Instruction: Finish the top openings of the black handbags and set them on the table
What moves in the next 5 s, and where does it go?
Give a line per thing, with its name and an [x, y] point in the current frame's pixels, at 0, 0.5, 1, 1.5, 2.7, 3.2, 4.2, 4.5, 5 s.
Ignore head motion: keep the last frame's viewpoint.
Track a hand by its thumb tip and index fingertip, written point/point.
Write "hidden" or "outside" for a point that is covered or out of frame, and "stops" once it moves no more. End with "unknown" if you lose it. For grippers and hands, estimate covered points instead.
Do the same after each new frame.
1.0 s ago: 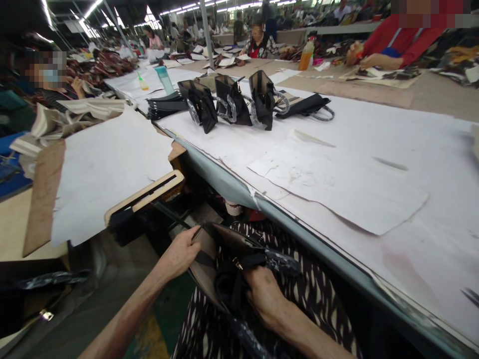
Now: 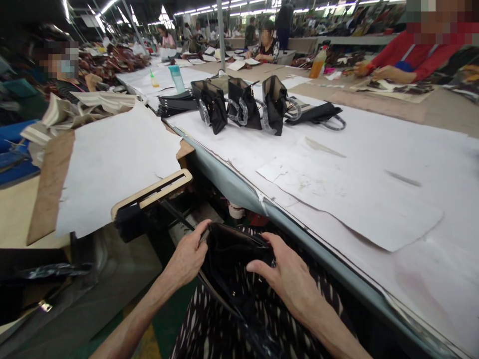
black handbag with wrapped handles: [238, 274] [235, 270] [260, 275] [283, 276] [297, 277] [308, 295] [305, 290] [314, 289] [315, 289]
left hand: [204, 241]/[212, 222] [202, 240]/[211, 223] [218, 224]/[228, 205] [269, 254]/[254, 235] [269, 246]/[274, 215] [260, 281]/[276, 239] [258, 242]/[262, 238] [268, 248]/[276, 243] [268, 244]/[262, 245]
right hand: [260, 260]/[267, 237] [263, 262]/[261, 254] [286, 272]/[298, 290] [309, 272]/[315, 293] [317, 270]/[323, 294] [333, 263]/[346, 285] [337, 281]/[356, 310] [345, 282]/[367, 313] [355, 284]/[386, 314]

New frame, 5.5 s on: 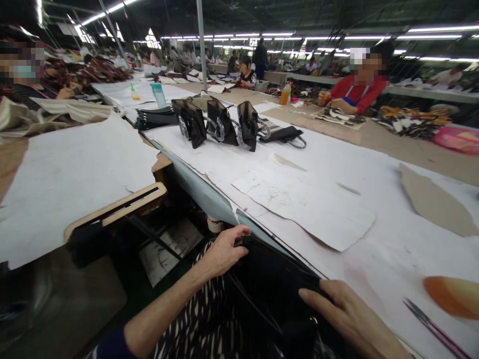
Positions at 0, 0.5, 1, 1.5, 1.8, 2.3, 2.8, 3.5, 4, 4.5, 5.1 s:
black handbag with wrapped handles: [271, 291] [264, 306] [248, 312] [251, 316] [255, 319] [259, 320] [261, 321] [256, 321] [247, 318] [243, 318] [244, 315]
left hand: [244, 253]/[254, 238] [228, 272]/[248, 269] [217, 286]/[237, 281] [236, 279]/[251, 282] [247, 288]/[252, 287] [247, 294]/[257, 294] [249, 294]/[270, 286] [258, 290]/[260, 303] [250, 278]/[244, 289] [248, 279]/[241, 285] [241, 271]/[239, 276]
right hand: [301, 291]/[325, 312] [300, 297]/[312, 311] [280, 296]/[278, 266] [279, 291]/[274, 283] [279, 289]/[273, 284] [278, 284]/[273, 281] [278, 288]/[273, 283] [275, 284]/[272, 278] [264, 282]/[263, 291] [264, 282]/[263, 295] [266, 278]/[265, 297]

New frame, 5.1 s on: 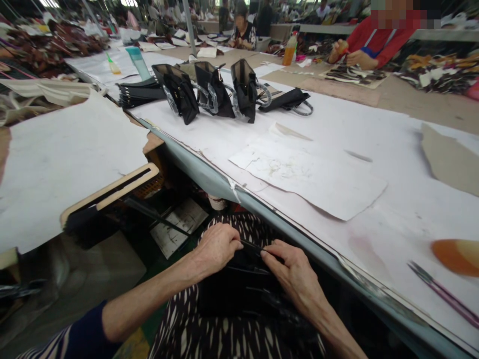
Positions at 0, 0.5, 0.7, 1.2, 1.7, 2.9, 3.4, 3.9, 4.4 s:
black handbag with wrapped handles: [243, 284] [242, 284] [244, 284] [245, 284] [250, 291] [248, 301] [257, 278] [223, 261] [232, 276]
left hand: [240, 245]/[238, 250] [237, 242]/[233, 246] [237, 241]/[232, 245] [237, 241]/[237, 246] [247, 251]/[245, 258] [247, 255]/[248, 265] [222, 238]/[214, 210] unknown
right hand: [265, 251]/[265, 268] [266, 254]/[266, 270] [266, 254]/[264, 269] [270, 255]/[271, 274] [282, 265]/[276, 271] [255, 264]/[254, 267] [260, 236]/[263, 244] [243, 223]/[242, 227] [259, 248]/[261, 257]

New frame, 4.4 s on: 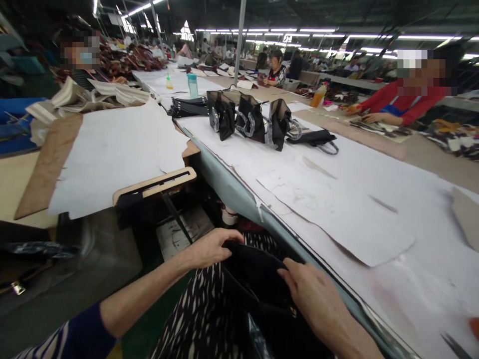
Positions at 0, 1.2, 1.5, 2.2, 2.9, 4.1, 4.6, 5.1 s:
black handbag with wrapped handles: [258, 289] [265, 294] [264, 294] [268, 292] [278, 297] [273, 306] [272, 305] [273, 295]
left hand: [227, 256]/[245, 252] [246, 248]/[244, 251] [246, 245]/[245, 248] [250, 242]/[259, 244] [262, 251]/[272, 259] [263, 255]/[273, 263] [262, 254]/[270, 258] [267, 238]/[263, 239]
right hand: [285, 269]/[285, 279] [285, 270]/[284, 277] [286, 270]/[284, 278] [289, 268]/[291, 281] [295, 273]/[310, 288] [274, 261]/[271, 266] [272, 262]/[272, 268] [270, 251]/[273, 263]

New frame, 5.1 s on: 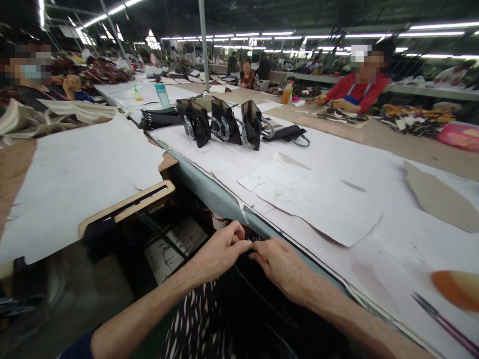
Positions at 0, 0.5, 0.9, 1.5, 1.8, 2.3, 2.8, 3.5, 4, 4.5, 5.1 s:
black handbag with wrapped handles: [258, 299] [244, 269] [223, 257] [222, 289] [225, 288] [227, 285] [229, 287] [231, 301] [226, 304] [223, 299] [222, 300]
left hand: [246, 242]/[243, 243] [237, 263]/[219, 227] [199, 240]/[223, 230] [211, 267]/[223, 255] [230, 261]/[235, 255] [231, 257]/[237, 251] [233, 258]/[237, 259] [243, 272]/[246, 276] [243, 271]/[241, 277] [205, 272]/[217, 258] [209, 267]/[215, 265]
right hand: [252, 253]/[257, 265] [248, 228]/[254, 237] [256, 230]/[263, 241] [257, 268]/[269, 280] [257, 265]/[269, 277] [257, 264]/[271, 276] [261, 264]/[274, 273] [260, 274]/[257, 283] [249, 270]/[249, 274] [250, 267]/[263, 277] [248, 265]/[261, 274]

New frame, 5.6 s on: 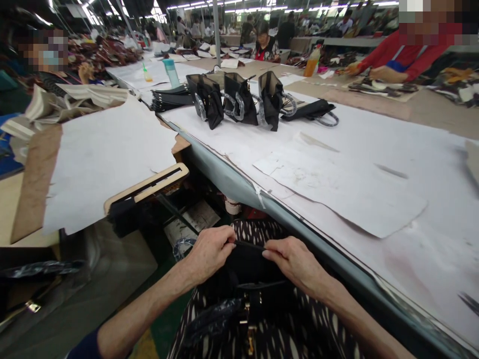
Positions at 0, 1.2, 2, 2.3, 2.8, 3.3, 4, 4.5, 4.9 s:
black handbag with wrapped handles: [244, 281] [244, 281] [242, 282] [239, 287] [229, 283] [232, 284] [228, 283] stops
left hand: [231, 245]/[231, 248] [232, 248]/[236, 254] [234, 250]/[238, 257] [235, 252]/[242, 258] [202, 253]/[214, 241] [215, 248]/[219, 251] [214, 258]/[221, 250] [213, 246]/[213, 258] [214, 247]/[213, 258]
right hand: [266, 253]/[282, 263] [264, 252]/[278, 263] [254, 251]/[259, 262] [242, 253]/[242, 258] [243, 250]/[254, 262] [242, 253]/[257, 264] [239, 246]/[252, 258] [236, 247]/[253, 258] [235, 249]/[251, 261]

